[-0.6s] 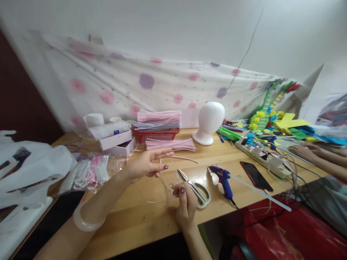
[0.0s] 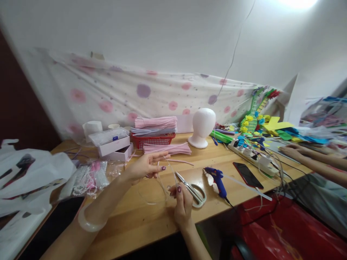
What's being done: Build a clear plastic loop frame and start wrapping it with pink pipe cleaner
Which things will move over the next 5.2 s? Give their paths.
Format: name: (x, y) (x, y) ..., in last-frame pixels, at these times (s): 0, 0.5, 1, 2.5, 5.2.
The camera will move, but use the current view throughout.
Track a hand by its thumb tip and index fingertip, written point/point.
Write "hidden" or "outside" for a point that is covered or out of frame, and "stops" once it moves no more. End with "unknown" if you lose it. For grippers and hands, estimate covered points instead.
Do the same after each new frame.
left hand: (168, 169)/(171, 153) (169, 169)/(171, 154) (167, 170)/(170, 155) (173, 174)/(175, 163) (169, 174)/(172, 164)
right hand: (180, 189)/(171, 195) (179, 190)/(171, 196) (178, 190)/(172, 199) (187, 190)/(179, 194) (183, 194)/(175, 205)

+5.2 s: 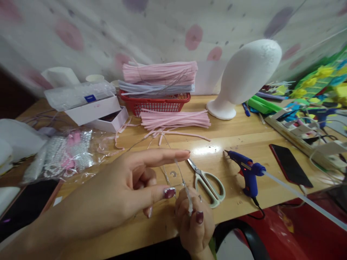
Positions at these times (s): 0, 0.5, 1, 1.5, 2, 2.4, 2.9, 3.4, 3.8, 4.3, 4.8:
left hand: (173, 186)/(180, 155) (172, 187)/(178, 156) (172, 188)/(175, 158) (173, 185)/(177, 155) (177, 187)/(178, 155) (174, 187)/(178, 154) (175, 184)/(178, 152) (170, 181)/(179, 150) stops
right hand: (195, 215)/(179, 218) (197, 213)/(180, 218) (208, 173)/(181, 178) (251, 167)/(251, 181) (289, 215)/(238, 239) (200, 209)/(182, 211) (194, 207)/(178, 209) (191, 204)/(177, 207) (189, 205)/(176, 207) (196, 208)/(180, 201) (200, 215)/(186, 201)

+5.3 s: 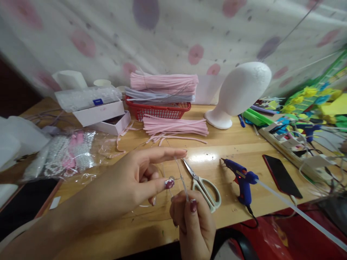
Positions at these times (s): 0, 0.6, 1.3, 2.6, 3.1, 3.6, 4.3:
clear plastic loop frame: (164, 173) (160, 178) (165, 179) (172, 193) (169, 192) (161, 177) (167, 165)
left hand: (169, 180)/(181, 154) (170, 166)/(174, 140) (139, 147)/(147, 130) (183, 199)/(163, 197) (185, 195)/(166, 186) unknown
right hand: (191, 201)/(174, 203) (193, 181)/(177, 190) (209, 170)/(210, 174) (209, 177)/(206, 180) (207, 174)/(206, 179) (203, 174)/(208, 180) (203, 165)/(206, 173)

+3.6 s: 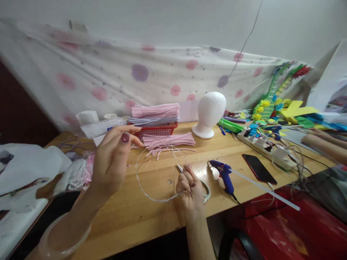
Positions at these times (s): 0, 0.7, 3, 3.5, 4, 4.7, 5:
clear plastic loop frame: (159, 175) (163, 167) (155, 142) (156, 145) (156, 169) (162, 194) (163, 200)
left hand: (125, 135)/(141, 147) (75, 119)/(104, 135) (133, 138)/(139, 141) (134, 140)/(141, 142) (130, 173)/(131, 164) (147, 168)/(149, 167) (151, 181)/(149, 190)
right hand: (188, 167)/(192, 171) (189, 163)/(192, 168) (174, 142)/(180, 150) (177, 145)/(183, 154) (174, 164)/(182, 168) (190, 180)/(183, 185) (192, 190)/(183, 197)

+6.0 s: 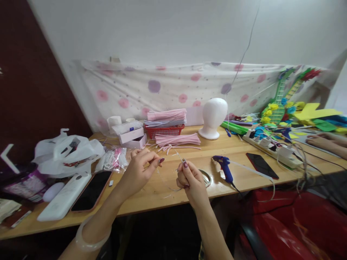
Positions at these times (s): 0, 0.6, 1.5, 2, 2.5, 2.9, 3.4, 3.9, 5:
clear plastic loop frame: (166, 176) (167, 184) (168, 168) (168, 165) (169, 160) (170, 165) (170, 173) (164, 170) (164, 170)
left hand: (162, 158)/(159, 168) (162, 165)/(158, 175) (168, 158)/(164, 165) (168, 158)/(164, 165) (151, 159)/(151, 154) (164, 150)/(163, 148) (167, 160)/(167, 154) (168, 142)/(161, 144) (162, 145)/(164, 138)
right hand: (184, 163)/(180, 172) (186, 160)/(178, 175) (180, 152)/(181, 165) (179, 155)/(178, 165) (189, 151)/(189, 162) (186, 152)/(187, 162) (186, 154)/(188, 165) (181, 152)/(185, 163) (183, 156)/(185, 165)

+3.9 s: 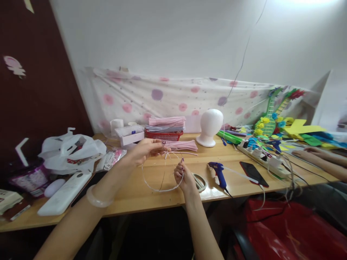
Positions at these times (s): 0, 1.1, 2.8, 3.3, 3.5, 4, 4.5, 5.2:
right hand: (179, 156)/(183, 166) (181, 159)/(182, 168) (188, 156)/(185, 159) (179, 162)/(182, 161) (179, 163)/(183, 161) (181, 167)/(187, 167) (182, 168)/(188, 169) (180, 166)/(187, 170)

